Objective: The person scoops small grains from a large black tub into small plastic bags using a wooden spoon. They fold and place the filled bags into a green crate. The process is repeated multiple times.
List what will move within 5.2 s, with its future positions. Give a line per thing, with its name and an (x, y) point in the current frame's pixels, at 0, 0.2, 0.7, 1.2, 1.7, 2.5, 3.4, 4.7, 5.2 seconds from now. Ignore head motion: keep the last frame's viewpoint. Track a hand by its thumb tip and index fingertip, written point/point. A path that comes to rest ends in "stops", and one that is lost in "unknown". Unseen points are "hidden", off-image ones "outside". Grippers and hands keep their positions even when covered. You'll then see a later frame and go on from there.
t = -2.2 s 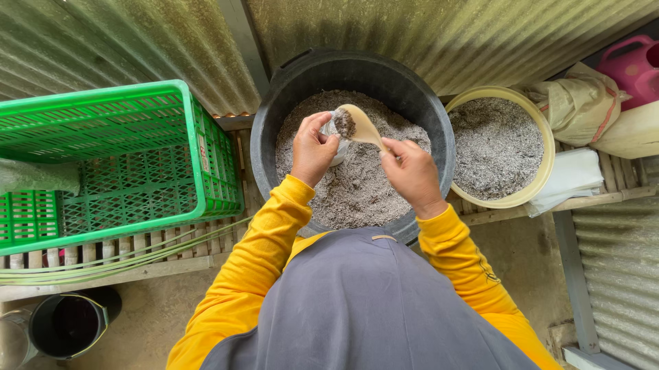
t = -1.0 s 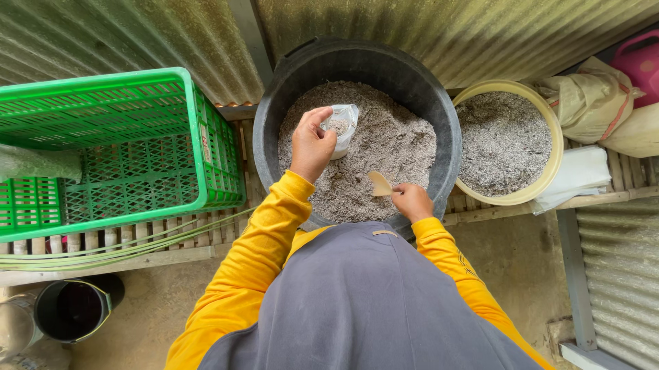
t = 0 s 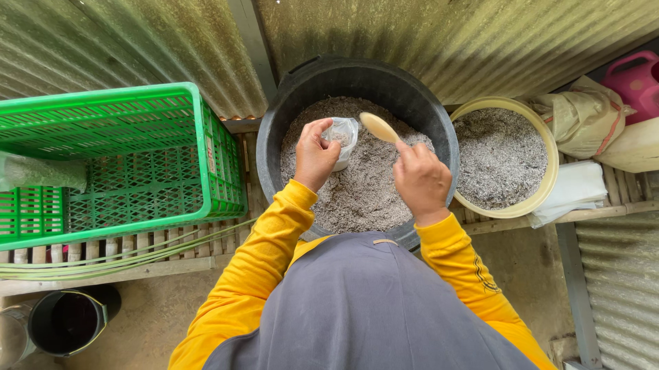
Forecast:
wooden spoon: (384, 132) (405, 185) (399, 195) (405, 196) (402, 195) (400, 198) (400, 198) (409, 177) (387, 179)
left hand: (335, 144)/(332, 120) (336, 143)/(334, 121) (337, 145)/(340, 124) (334, 146)/(336, 125) (336, 145)/(338, 125) (325, 131)/(332, 127) (330, 131)/(333, 116) (326, 137)/(329, 121) (330, 138)/(329, 124)
right hand: (402, 160)/(400, 146) (414, 188)/(416, 187) (411, 200)/(411, 200) (420, 198)/(418, 197) (416, 202)/(415, 201) (360, 118)/(364, 123) (386, 137)/(389, 135) (421, 183)/(420, 184) (402, 186)/(401, 183)

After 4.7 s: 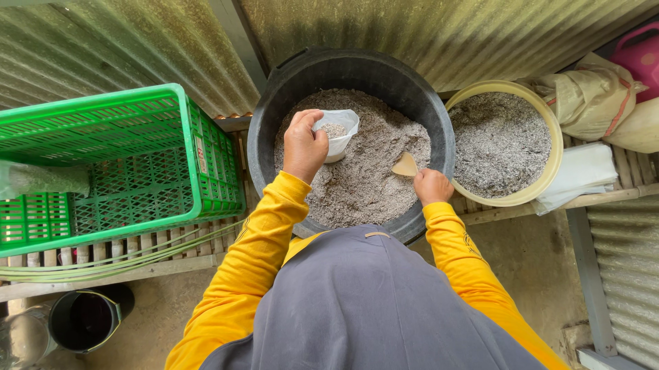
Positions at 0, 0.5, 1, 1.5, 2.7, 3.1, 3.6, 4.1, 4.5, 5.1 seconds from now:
wooden spoon: (408, 168) (386, 171) (390, 125) (356, 115) (383, 159) (369, 121) (388, 115) (388, 170) (375, 195) (387, 124)
left hand: (319, 129)/(322, 112) (323, 130)/(322, 116) (327, 133)/(328, 110) (328, 130)/(327, 106) (324, 134)/(327, 110) (328, 133)/(327, 108) (320, 132)/(318, 107) (322, 133)/(321, 108) (324, 132)/(323, 109) (333, 137)/(331, 111)
right hand: (421, 173)/(421, 174) (401, 176)/(401, 174) (421, 141)/(420, 131) (382, 138)/(381, 123) (405, 178)/(400, 170) (393, 143)/(392, 128) (404, 147)/(411, 129) (400, 181)/(403, 174) (390, 202)/(390, 197) (416, 147)/(412, 135)

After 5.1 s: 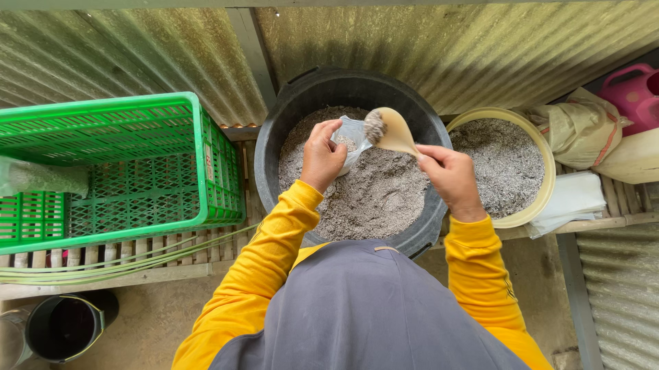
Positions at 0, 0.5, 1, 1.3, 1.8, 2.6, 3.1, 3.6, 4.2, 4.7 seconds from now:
wooden spoon: (395, 135) (385, 121) (386, 169) (371, 189) (395, 163) (389, 130) (386, 181) (374, 204) (399, 138) (369, 136)
right hand: (422, 158)/(418, 147) (404, 153)/(408, 135) (395, 181)/(398, 174) (381, 200)/(382, 194) (412, 183)/(409, 174) (406, 159)/(412, 143) (398, 191)/(399, 186) (388, 212)/(389, 206) (424, 160)/(420, 149) (391, 161)/(392, 143)

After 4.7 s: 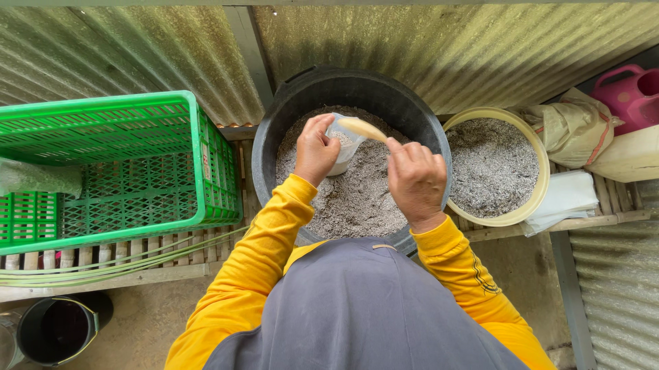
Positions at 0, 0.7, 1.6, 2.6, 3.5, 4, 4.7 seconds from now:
wooden spoon: (368, 131) (395, 162) (398, 156) (399, 138) (368, 194) (368, 193) (364, 125)
right hand: (389, 155)/(390, 137) (406, 176)/(408, 171) (417, 175)/(414, 166) (413, 162)/(416, 150) (383, 200)/(381, 197) (385, 201)/(383, 197) (386, 143)/(384, 129)

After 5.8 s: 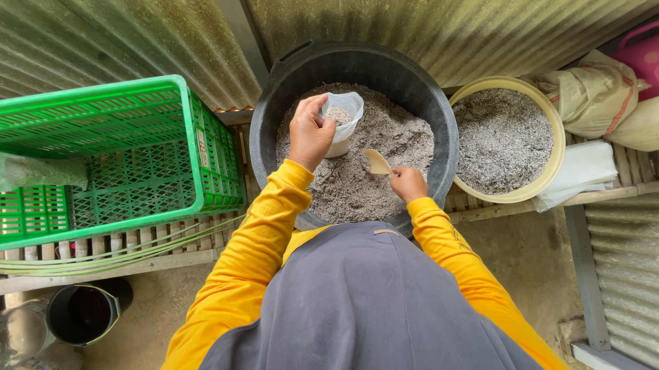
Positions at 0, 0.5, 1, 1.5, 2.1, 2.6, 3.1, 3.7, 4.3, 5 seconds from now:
wooden spoon: (380, 164) (379, 170) (391, 109) (368, 105) (387, 175) (372, 190) (403, 135) (382, 99) (401, 196) (401, 196)
left hand: (330, 119)/(327, 96) (331, 120)/(328, 96) (338, 119)/(337, 94) (334, 116)/(329, 91) (331, 118)/(327, 94) (334, 121)/(331, 97) (339, 121)/(338, 99) (339, 122)/(335, 100) (340, 123)/(344, 111) (335, 114)/(327, 109)
right hand: (391, 175)/(392, 170) (394, 185)/(392, 177) (416, 133)/(412, 121) (389, 133)/(394, 114) (398, 184)/(402, 182) (385, 198)/(383, 194) (430, 157)/(425, 145) (409, 129)/(411, 114) (395, 153)/(395, 130) (372, 112)/(382, 108)

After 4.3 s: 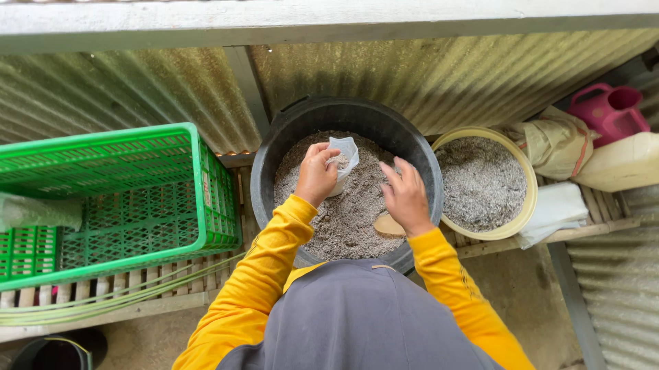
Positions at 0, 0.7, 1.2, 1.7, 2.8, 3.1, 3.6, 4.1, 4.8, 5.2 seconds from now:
small clear plastic bag: (343, 162) (346, 166) (346, 167) (352, 169) (345, 181) (346, 181) (341, 180) (336, 169) stops
left hand: (335, 163)/(338, 152) (330, 154)/(323, 150) (337, 156)/(328, 153) (354, 186)/(342, 150) (338, 180)/(337, 173) (341, 183)/(337, 168) (330, 177)/(329, 173) (321, 166)/(305, 164) (327, 168)/(325, 163) (321, 166)/(320, 162)
right hand: (385, 189)/(385, 168) (363, 153)/(372, 149) (367, 155)/(374, 153) (370, 168)/(374, 163) (363, 174)/(361, 160) (356, 178)/(354, 172) (358, 170)/(355, 166) (356, 166)/(359, 163) (357, 166)/(356, 159) (355, 160)/(355, 158)

